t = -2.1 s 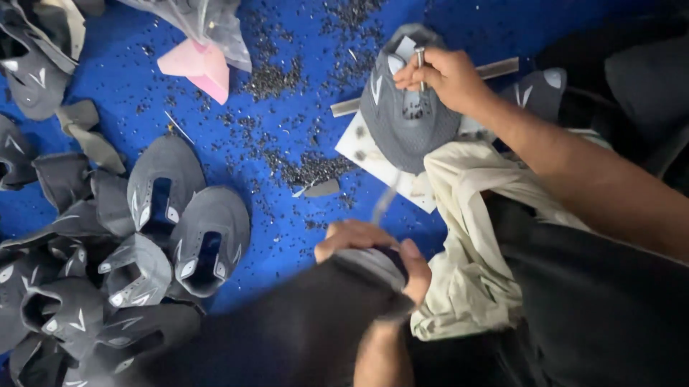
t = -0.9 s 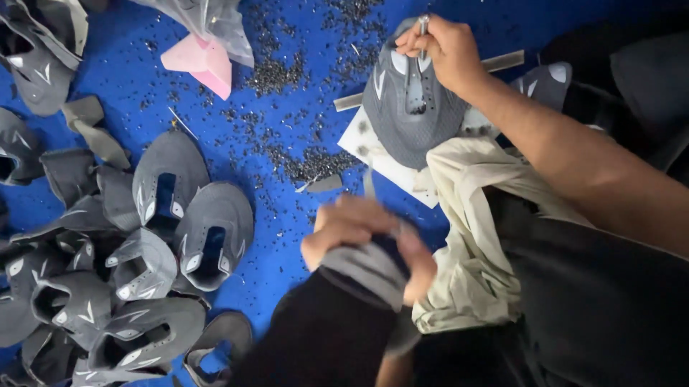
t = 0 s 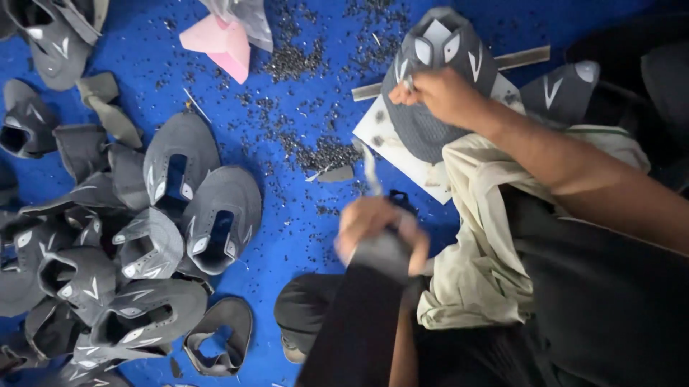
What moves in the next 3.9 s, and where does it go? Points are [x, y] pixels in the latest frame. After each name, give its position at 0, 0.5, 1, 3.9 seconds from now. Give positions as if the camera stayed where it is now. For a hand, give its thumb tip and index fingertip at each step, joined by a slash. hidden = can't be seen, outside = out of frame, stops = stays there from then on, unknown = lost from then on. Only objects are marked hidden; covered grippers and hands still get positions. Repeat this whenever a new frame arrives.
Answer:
metal hole punch: [409, 85] [417, 62] [414, 39] hidden
flat metal bar with wrapped handle: [361, 306] [335, 329] [290, 289] [402, 247]
gray shoe upper with white marks: [436, 86] [436, 86] [436, 86] outside
left hand: [419, 224]/[384, 224] [406, 235]/[361, 241] [407, 199]/[365, 196] outside
right hand: [410, 93]/[402, 96] [410, 63]/[405, 67] [406, 38]/[403, 43] unknown

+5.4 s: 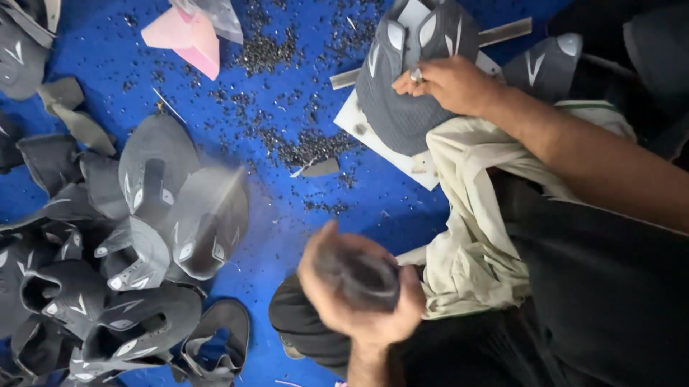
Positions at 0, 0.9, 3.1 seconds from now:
metal hole punch: [416, 77] [578, 166] hidden
flat metal bar with wrapped handle: [296, 247] [365, 220] [365, 220]
left hand: [407, 254]/[342, 220] [515, 232]/[511, 202] [501, 251]/[504, 240]
right hand: [417, 89]/[402, 86] [556, 177]/[561, 172] unknown

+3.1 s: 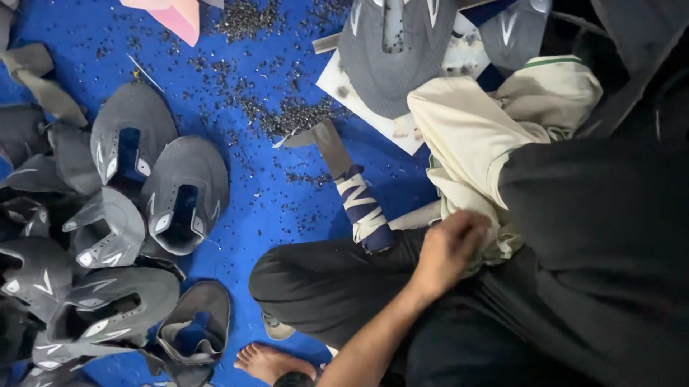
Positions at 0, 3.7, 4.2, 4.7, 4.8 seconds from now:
left hand: [480, 237]/[483, 226] [487, 278]/[504, 249] [487, 278]/[507, 262] [478, 259]/[493, 234] [435, 238]/[443, 212]

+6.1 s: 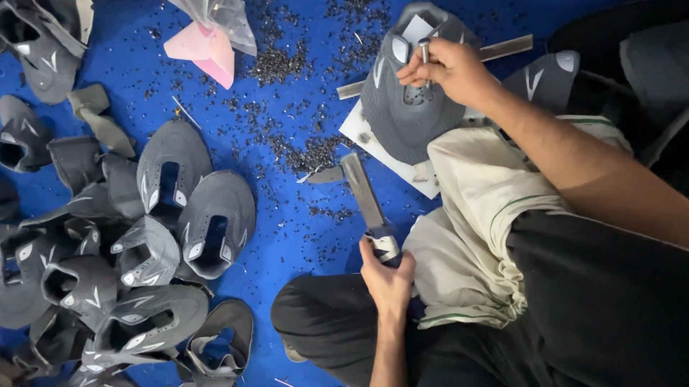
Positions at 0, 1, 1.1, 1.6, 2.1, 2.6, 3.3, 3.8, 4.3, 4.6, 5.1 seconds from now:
metal hole punch: [425, 62] [426, 49] [423, 56] [428, 37] [439, 16] [419, 40] [393, 69] [399, 51] [401, 34] [396, 74] [398, 44]
flat metal bar with wrapped handle: [372, 215] [312, 249] [331, 320] [345, 166] [394, 163] [419, 113] [292, 317] [305, 177] [352, 149] [381, 144] [339, 273]
left hand: [405, 251]/[381, 235] [412, 240]/[375, 237] [412, 241]/[374, 233] [413, 208]/[378, 198] [419, 202]/[397, 198] [428, 170]/[402, 154] [384, 247]/[353, 245] [395, 211]/[369, 211] [401, 195]/[373, 192] [404, 181]/[383, 173] [398, 184]/[370, 179]
right hand: [417, 68]/[414, 71] [419, 57]/[415, 63] [419, 65]/[415, 70] [423, 36]/[416, 41] [431, 18]/[427, 25] [432, 51]/[422, 47] [389, 76]/[384, 80] [392, 49]/[389, 58] [390, 37]/[386, 47] [393, 72]/[386, 72] [394, 51]/[389, 52]

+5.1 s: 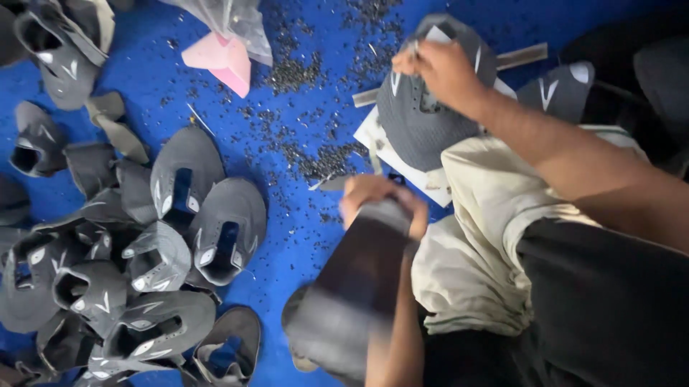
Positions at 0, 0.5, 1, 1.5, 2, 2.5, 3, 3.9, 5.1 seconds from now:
metal hole punch: [415, 54] [425, 28] outside outside hidden hidden hidden [512, 73] hidden
flat metal bar with wrapped handle: [361, 274] hidden [406, 267] [443, 238] stops
gray shoe upper with white marks: [433, 97] [433, 97] [433, 97] [412, 17] [51, 247] stops
gray shoe upper with white marks: hidden hidden hidden hidden hidden [429, 93] [435, 90] [427, 47] [427, 95]
white square board: [409, 153] [409, 153] [409, 153] [409, 153] [409, 153] [409, 153] [409, 153] [433, 137] [408, 141]
thin flat metal strip: [450, 75] [450, 75] [450, 75] [450, 75] [450, 75] [450, 75] [450, 75] [426, 94] [438, 82]
left hand: [412, 191]/[385, 185] [411, 215]/[375, 219] [413, 269]/[380, 261] [345, 88]/[343, 79] [419, 186]/[409, 162] [389, 94]/[380, 79] [404, 160]/[425, 129] [388, 126]/[367, 106] [427, 182]/[439, 151]
right hand: [410, 61]/[406, 61] [418, 24]/[415, 31] outside outside unknown

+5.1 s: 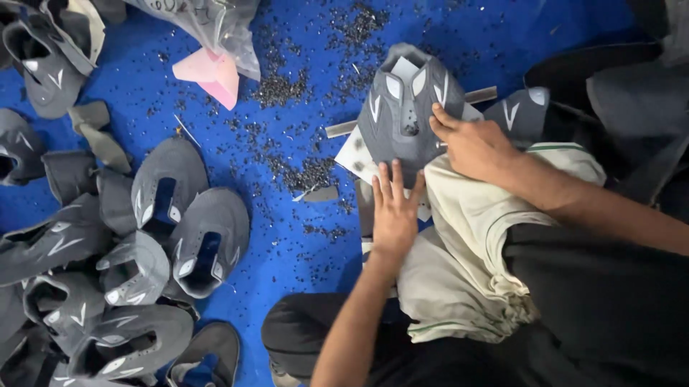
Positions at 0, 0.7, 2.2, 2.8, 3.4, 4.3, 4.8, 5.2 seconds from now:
metal hole punch: hidden [424, 96] [432, 91] [427, 80] [434, 77] [405, 86] [403, 93] [402, 99]
flat metal bar with wrapped handle: [366, 231] [376, 230] [407, 156] [408, 151] [416, 155] [364, 177] [391, 153] [354, 277]
gray shoe upper with white marks: [410, 116] [421, 106] stops
left hand: [410, 198]/[422, 169] [400, 280]/[364, 254] [420, 209]/[398, 203] [425, 206]/[399, 198] [424, 206]/[401, 192] [397, 223]/[377, 219] [407, 207]/[384, 204] [406, 211]/[379, 208]
right hand: [455, 145]/[434, 121] [420, 109]/[417, 110] [425, 100]/[423, 97] [426, 98]/[420, 93] [428, 82]/[421, 81] [405, 77]/[403, 80] [401, 120]/[391, 113] [396, 100]/[392, 104]

